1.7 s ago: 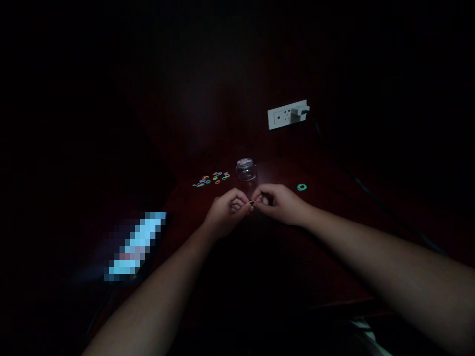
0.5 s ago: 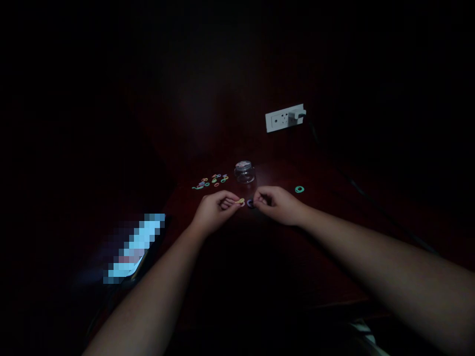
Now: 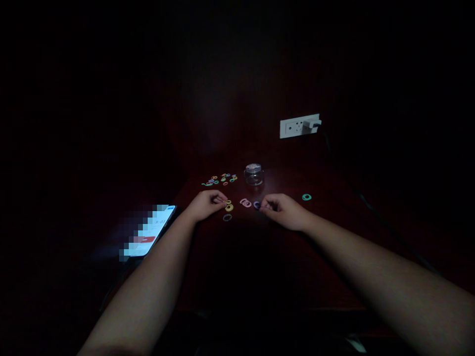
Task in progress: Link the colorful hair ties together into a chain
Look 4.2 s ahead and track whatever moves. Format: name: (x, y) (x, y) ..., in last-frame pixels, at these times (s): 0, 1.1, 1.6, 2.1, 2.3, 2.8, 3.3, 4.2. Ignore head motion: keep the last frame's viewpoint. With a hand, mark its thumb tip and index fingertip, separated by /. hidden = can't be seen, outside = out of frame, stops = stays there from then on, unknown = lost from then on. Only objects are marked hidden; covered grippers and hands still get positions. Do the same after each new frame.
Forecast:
mint green hair tie: (205, 184) (205, 184) (205, 184) hidden hidden hidden hidden (223, 195)
left hand: (229, 205)/(227, 203) (225, 201)/(227, 200) (216, 199)/(218, 195) (221, 190)/(211, 184) (222, 187)/(213, 183) (219, 189)/(210, 184) (214, 198)/(209, 193) (221, 194)/(221, 196)
right hand: (260, 212)/(264, 214) (260, 234)/(265, 238) (260, 225)/(265, 228) (261, 225)/(265, 230) (260, 223)/(265, 228) stops

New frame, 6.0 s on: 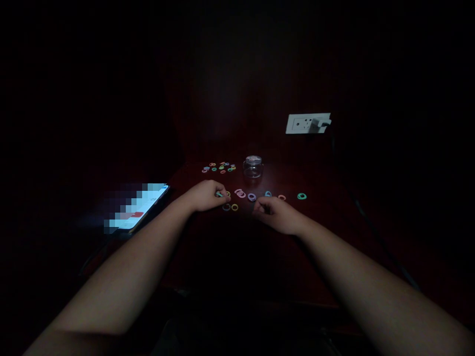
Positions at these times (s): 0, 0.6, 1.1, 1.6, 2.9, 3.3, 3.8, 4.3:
yellow hair tie: (235, 208) (226, 187) (226, 192) (226, 193) (223, 189) stops
mint green hair tie: (219, 195) (217, 182) (215, 183) (219, 188) (215, 183) (217, 185) (220, 184) (254, 198)
left hand: (230, 199)/(227, 201) (227, 185)/(225, 186) (224, 185)/(222, 188) (229, 193)/(226, 192) (224, 186)/(222, 187) (226, 191)/(225, 190) (224, 189)/(228, 186) (250, 201)/(253, 206)
right hand: (253, 214)/(256, 217) (252, 215)/(257, 217) (253, 214)/(257, 217) (252, 215)/(257, 217) (253, 215)/(257, 217) (253, 215)/(257, 218) (253, 215)/(256, 217) (254, 203)/(258, 202)

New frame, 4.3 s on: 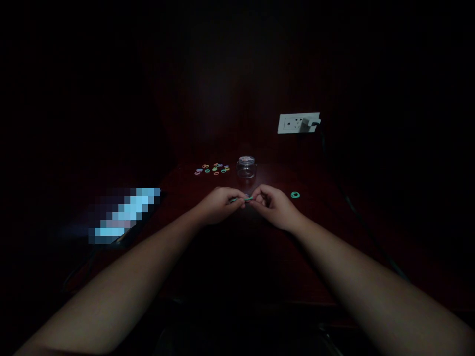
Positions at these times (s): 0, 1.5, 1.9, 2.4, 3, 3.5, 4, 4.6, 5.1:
mint green hair tie: (249, 199) (253, 205) (255, 205) (250, 211) (250, 208) (249, 209) (250, 210) (250, 210) (250, 199)
left hand: (246, 202)/(248, 207) (248, 211)/(249, 211) (248, 211)/(249, 217) (247, 209)/(247, 216) (248, 209)/(248, 212) (248, 209)/(247, 214) (249, 216)/(248, 217) (249, 214)/(250, 215) (248, 202)/(248, 203)
right hand: (250, 204)/(253, 203) (256, 203)/(263, 208) (262, 199)/(270, 201) (252, 206)/(255, 212) (252, 205)/(254, 202) (251, 209)/(257, 197) (250, 214)/(258, 200) (251, 212)/(258, 201) (250, 208)/(253, 206)

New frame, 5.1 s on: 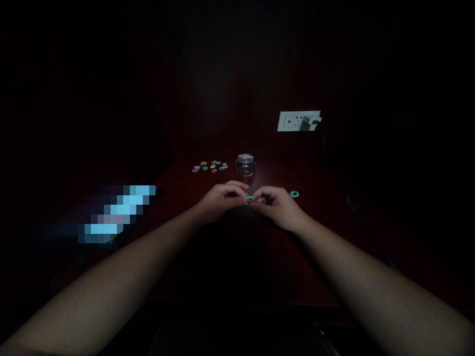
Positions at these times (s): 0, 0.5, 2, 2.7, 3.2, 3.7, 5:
left hand: (247, 201)/(247, 202) (245, 197)/(245, 197) (239, 186)/(239, 189) (246, 198)/(245, 199) (249, 199)/(248, 199) (250, 199)/(248, 199) (251, 205)/(250, 202)

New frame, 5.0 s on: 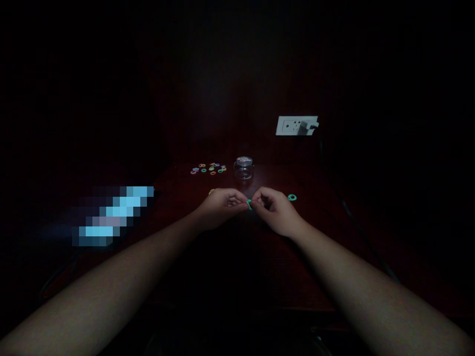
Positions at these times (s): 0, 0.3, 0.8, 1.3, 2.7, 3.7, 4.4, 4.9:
right hand: (251, 203)/(254, 207) (252, 204)/(254, 206) (251, 206)/(253, 209) (250, 208)/(253, 211) (254, 215)/(254, 215) (252, 209)/(255, 211) stops

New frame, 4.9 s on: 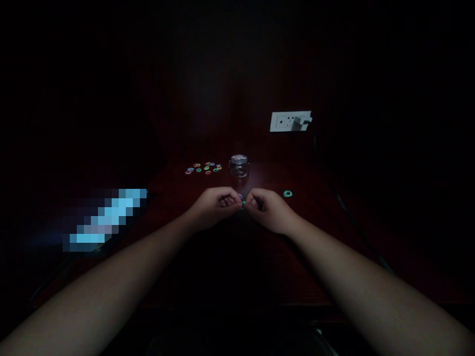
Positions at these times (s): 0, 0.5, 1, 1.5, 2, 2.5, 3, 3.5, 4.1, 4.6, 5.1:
mint green hair tie: (243, 204) (243, 207) (243, 207) (243, 207) (242, 206) (245, 202) (245, 202) (242, 200) (238, 195) (243, 199) (242, 198)
left hand: (242, 207)/(241, 206) (243, 208)/(242, 207) (242, 211)/(241, 207) (242, 210)/(242, 208) (243, 209)/(243, 205) (243, 203)/(241, 203) (243, 202)/(241, 201) (240, 198)/(237, 198) (235, 193)/(231, 193) (240, 198)/(237, 199) (241, 198)/(238, 198)

